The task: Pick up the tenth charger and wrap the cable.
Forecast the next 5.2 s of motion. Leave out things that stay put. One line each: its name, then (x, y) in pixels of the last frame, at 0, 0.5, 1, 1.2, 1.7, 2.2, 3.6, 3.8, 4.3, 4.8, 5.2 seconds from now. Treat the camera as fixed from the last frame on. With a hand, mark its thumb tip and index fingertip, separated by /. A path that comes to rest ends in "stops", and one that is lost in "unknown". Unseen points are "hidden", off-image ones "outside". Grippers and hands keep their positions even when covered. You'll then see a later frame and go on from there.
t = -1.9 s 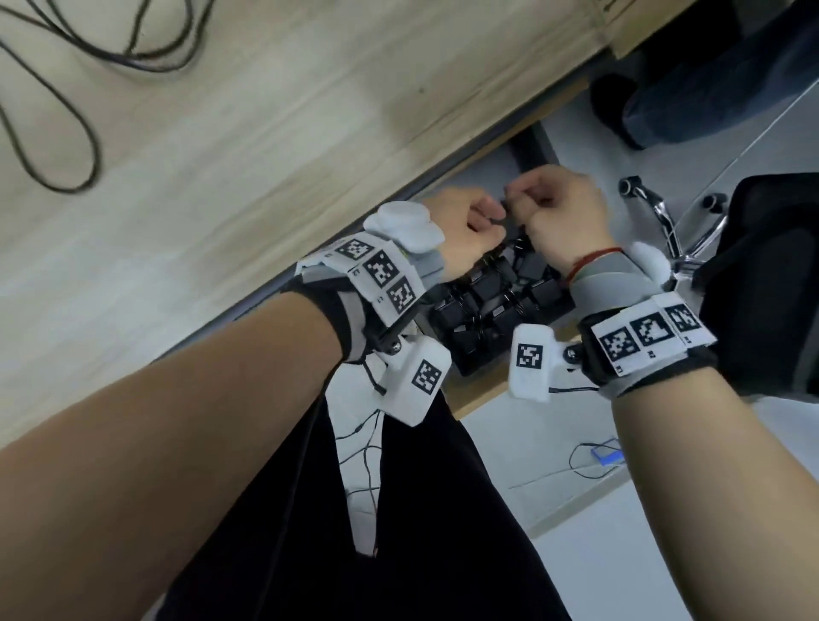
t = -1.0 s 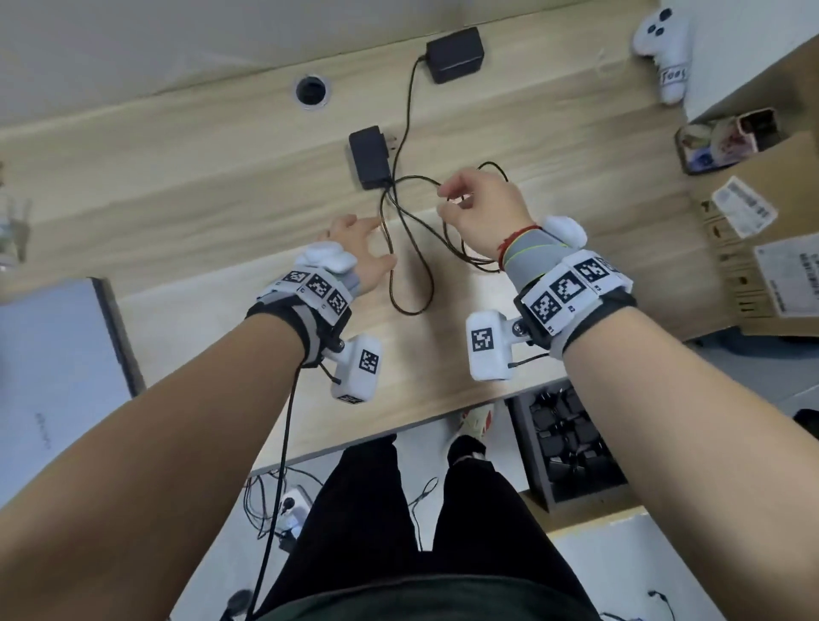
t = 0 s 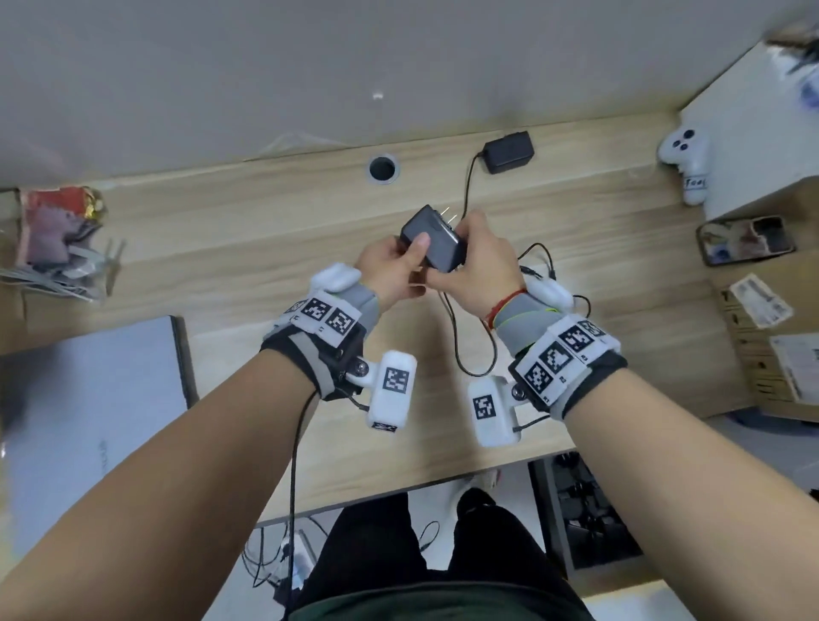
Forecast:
black charger with cable: (434, 238) (585, 138) outside outside outside outside outside outside outside outside outside
left hand: (425, 234)/(428, 250) (574, 56)/(574, 113) outside/(778, 24) outside outside outside/(787, 211) outside outside (796, 131)/(697, 126) outside outside
right hand: (420, 270)/(457, 245) (548, 223)/(550, 253) (738, 196)/(661, 259) (799, 165)/(759, 165) outside outside/(801, 215) outside outside/(749, 206) (777, 287)/(686, 281) outside outside/(781, 184)

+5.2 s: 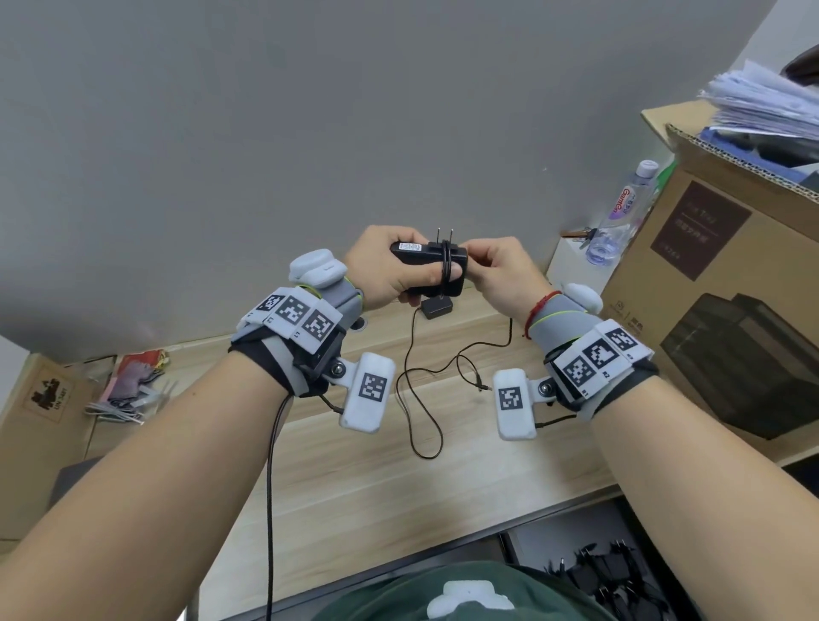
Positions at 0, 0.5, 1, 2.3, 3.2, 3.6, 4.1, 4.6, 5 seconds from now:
black charger with cable: (430, 268) (397, 262) (419, 285) (417, 287) (389, 247) (388, 278) (416, 286) (409, 264) (417, 263)
left hand: (452, 271)/(429, 268) (422, 255)/(394, 258) (455, 294)/(421, 282) (449, 297)/(417, 285) (410, 235)/(389, 244) (415, 277)/(388, 273) (431, 290)/(430, 268) (410, 257)/(407, 250) (419, 261)/(417, 247)
right hand: (446, 253)/(446, 276) (408, 292)/(412, 304) (440, 245)/(446, 250) (433, 253)/(443, 256) (418, 301)/(410, 315) (416, 281)/(415, 286) (430, 258)/(428, 258) (415, 282)/(440, 260) (425, 267)/(444, 264)

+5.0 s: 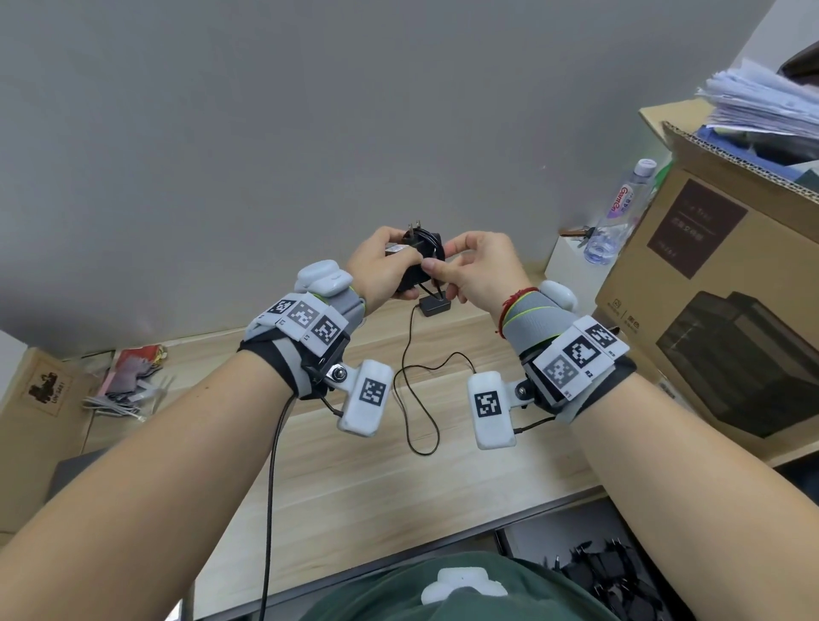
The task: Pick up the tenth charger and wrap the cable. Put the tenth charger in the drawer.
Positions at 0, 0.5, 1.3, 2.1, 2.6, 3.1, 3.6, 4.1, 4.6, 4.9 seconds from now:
black charger with cable: (415, 257) (418, 264) (406, 273) (427, 288) (443, 299) (497, 348) (596, 470) (582, 559) (539, 538) (533, 545)
left hand: (416, 256)/(414, 242) (418, 257)/(417, 248) (438, 246)/(426, 262) (452, 312)/(445, 283) (468, 315)/(437, 295) (508, 376)/(497, 341) (586, 499)/(576, 453) (566, 582)/(548, 550) (535, 578)/(526, 566) (531, 578)/(525, 567)
right hand: (422, 262)/(441, 259) (436, 255)/(444, 242) (432, 258)/(433, 249) (446, 247)/(450, 261) (469, 273)/(446, 293) (511, 335)/(499, 347) (596, 472)/(597, 460) (584, 561)/(587, 547) (545, 541)/(554, 524) (537, 544)/(542, 526)

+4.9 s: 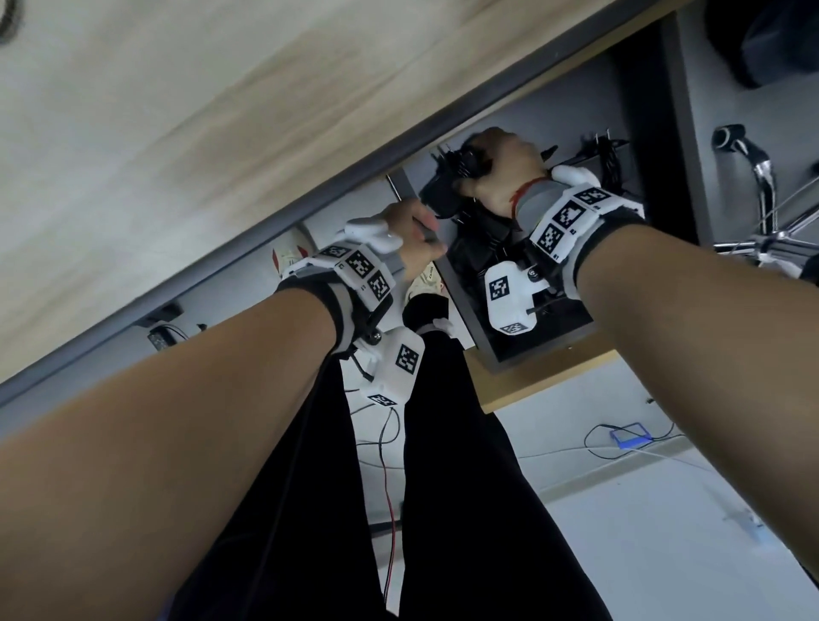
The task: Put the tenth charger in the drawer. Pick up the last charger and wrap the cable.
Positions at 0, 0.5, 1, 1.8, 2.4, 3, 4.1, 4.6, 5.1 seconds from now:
left hand: (440, 241)/(431, 227) (446, 241)/(436, 227) (523, 221)/(516, 204) outside outside outside unknown
right hand: (456, 182)/(470, 145) (459, 187)/(485, 158) (511, 166)/(511, 163) outside outside outside unknown

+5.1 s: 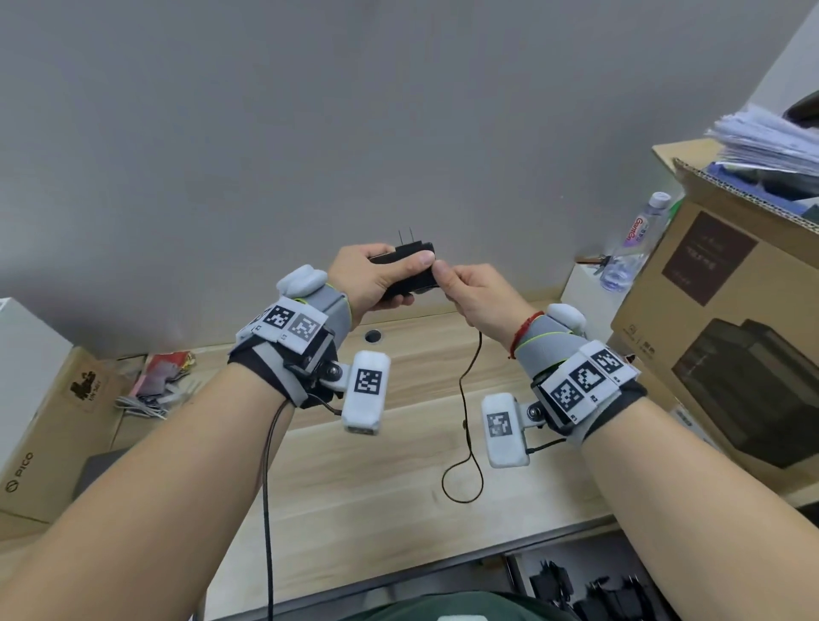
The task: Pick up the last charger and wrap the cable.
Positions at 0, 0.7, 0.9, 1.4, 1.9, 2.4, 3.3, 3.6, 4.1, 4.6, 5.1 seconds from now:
black charger with cable: (406, 269) (420, 303) (429, 305) (423, 266) (399, 285) (420, 304) (394, 285) (408, 307) (436, 298) (402, 256) (407, 301)
left hand: (430, 254)/(417, 265) (450, 312)/(426, 305) (461, 318)/(439, 307) (450, 264)/(429, 266) (424, 286)/(401, 287) (449, 316)/(425, 306) (424, 284)/(394, 282) (430, 318)/(408, 307) (463, 311)/(437, 298) (430, 250)/(405, 256) (431, 305)/(406, 300)
right hand: (432, 260)/(428, 304) (441, 266)/(451, 271) (442, 262)/(453, 268) (440, 278)/(437, 301) (419, 294)/(424, 310) (433, 262)/(447, 267) (416, 309)/(418, 319) (424, 292)/(434, 293) (447, 270)/(453, 281) (427, 308)/(435, 325) (426, 284)/(433, 289)

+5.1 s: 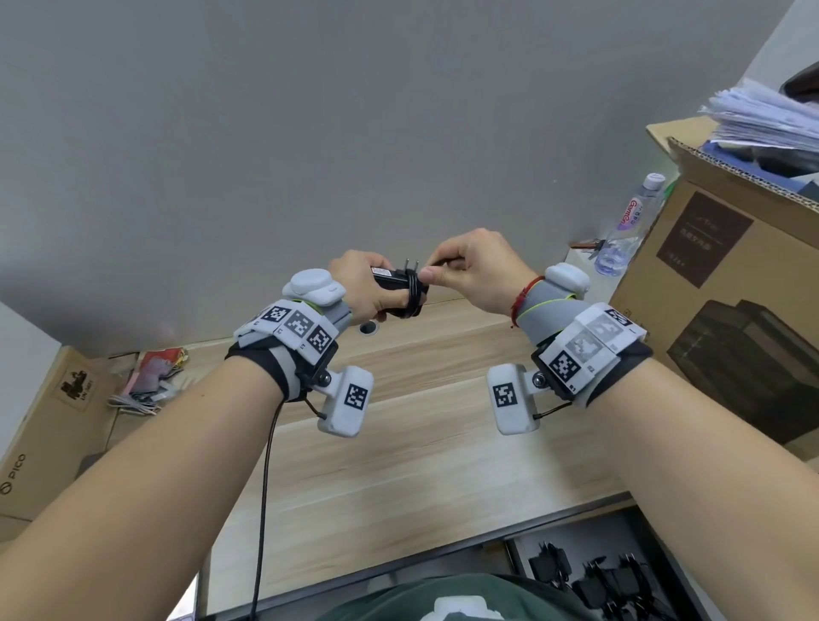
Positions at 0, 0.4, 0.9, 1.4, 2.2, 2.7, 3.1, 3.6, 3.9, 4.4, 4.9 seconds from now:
black charger with cable: (399, 291) (422, 293) (425, 255) (393, 244) (406, 268) (405, 247) (418, 248) (428, 257) (418, 262) (421, 274) (429, 276)
left hand: (424, 294)/(398, 289) (450, 307)/(422, 292) (451, 255)/(430, 255) (416, 229)/(397, 244) (428, 272)/(414, 245) (414, 241)/(402, 233) (416, 245)/(413, 234) (430, 252)/(427, 246) (417, 246)/(420, 259) (465, 279)/(440, 279) (465, 288)/(453, 276)
right hand: (418, 273)/(425, 278) (426, 251)/(438, 260) (437, 250)/(436, 275) (416, 285)/(410, 297) (430, 258)/(430, 252) (427, 264)/(435, 244) (433, 253)/(445, 242) (452, 247)/(458, 226) (445, 247)/(435, 238) (458, 244)/(459, 236) (456, 238)/(461, 233)

